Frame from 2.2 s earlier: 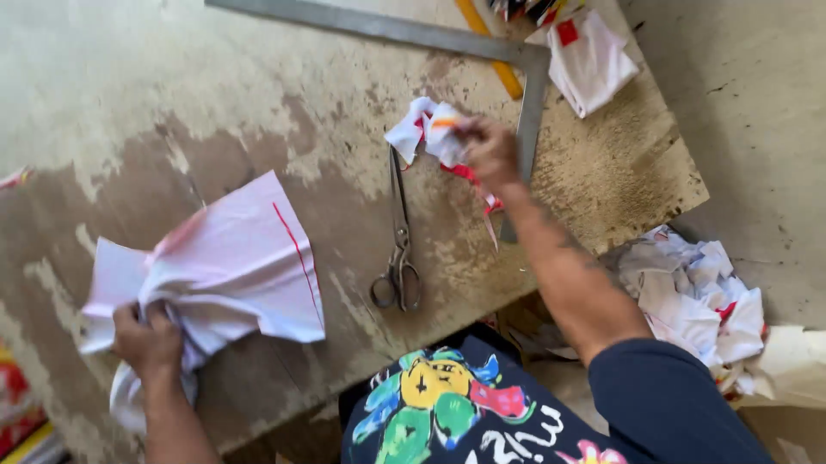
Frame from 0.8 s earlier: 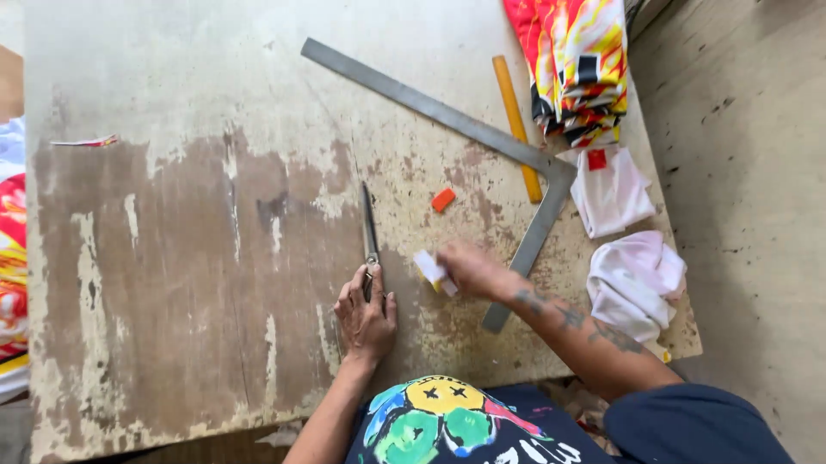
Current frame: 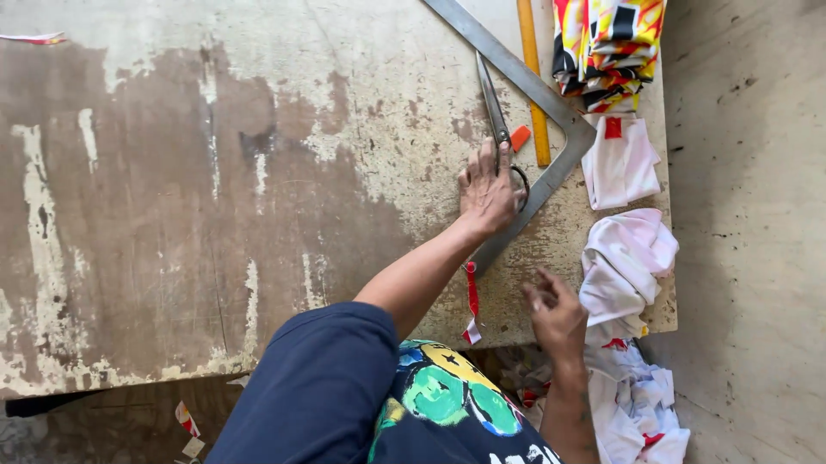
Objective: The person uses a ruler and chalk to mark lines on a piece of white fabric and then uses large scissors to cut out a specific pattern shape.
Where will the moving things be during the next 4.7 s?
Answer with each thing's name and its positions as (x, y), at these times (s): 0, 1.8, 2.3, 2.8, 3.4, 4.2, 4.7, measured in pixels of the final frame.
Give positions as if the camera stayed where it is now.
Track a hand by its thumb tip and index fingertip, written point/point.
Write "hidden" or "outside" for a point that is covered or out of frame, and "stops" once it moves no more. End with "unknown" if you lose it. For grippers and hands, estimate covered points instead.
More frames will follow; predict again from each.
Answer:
large metal scissors: (501, 135) (490, 149) (490, 149) (490, 149) (503, 116) hidden hidden
metal L-square ruler: (578, 131) outside hidden hidden hidden hidden hidden
red and yellow printed fabric panel: outside outside outside outside outside outside (2, 216)
left hand: (524, 195)/(502, 146) (433, 257)/(428, 227) (441, 252)/(439, 225) (463, 253)/(457, 229) (260, 245)/(255, 238) (101, 214)/(87, 218) (102, 199)/(112, 195)
right hand: (525, 285)/(542, 270) outside unknown

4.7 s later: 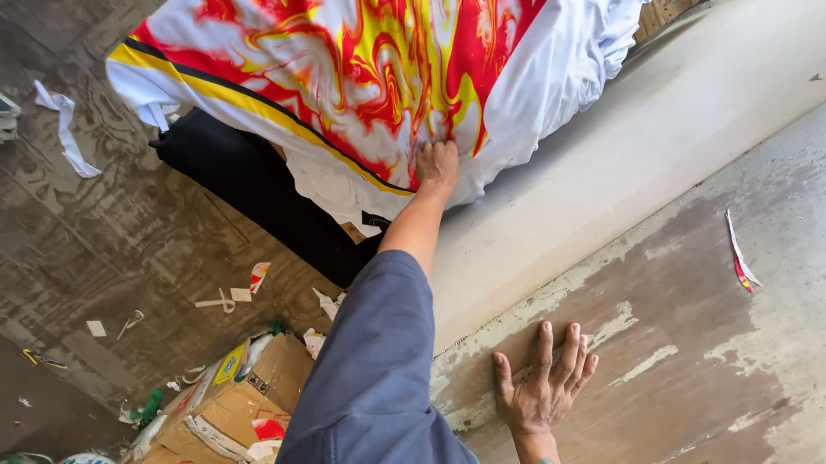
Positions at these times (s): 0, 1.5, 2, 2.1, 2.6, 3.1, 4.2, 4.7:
red and yellow printed fabric panel: (368, 77) outside outside outside (812, 425) (656, 462) (695, 380) (784, 399)
left hand: (444, 156)/(450, 156) outside outside outside (540, 398)/(599, 353) outside/(440, 446) outside (800, 305)/outside

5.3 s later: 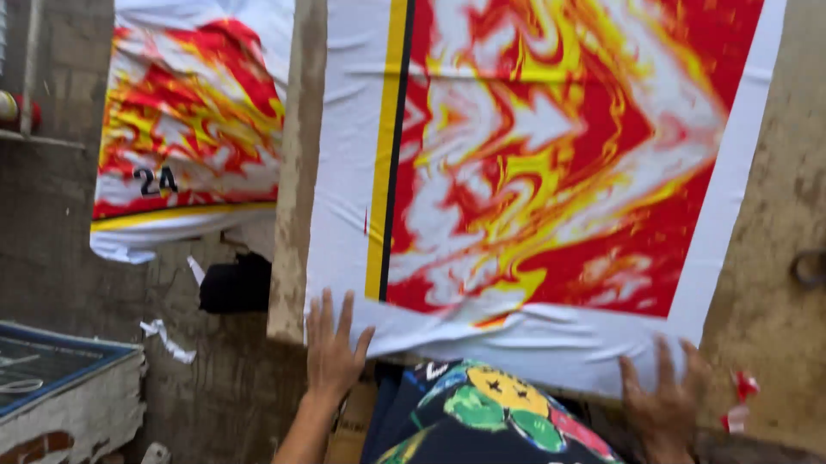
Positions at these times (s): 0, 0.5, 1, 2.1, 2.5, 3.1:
large metal scissors: (810, 267) (810, 267) outside (322, 454) outside (303, 428)
red and yellow printed fabric panel: (542, 155) (519, 203) (524, 167) (487, 284) (476, 304) (497, 305)
left hand: (371, 330)/(351, 294) (383, 372)/(386, 352) (373, 375)/(376, 347) (347, 328)/(351, 325) (347, 361)/(342, 345) (367, 326)/(346, 273)
right hand: (627, 359)/(660, 338) (632, 384)/(649, 379) (799, 213)/outside outside/(386, 444) outside/(387, 428) (340, 441)/(377, 405)

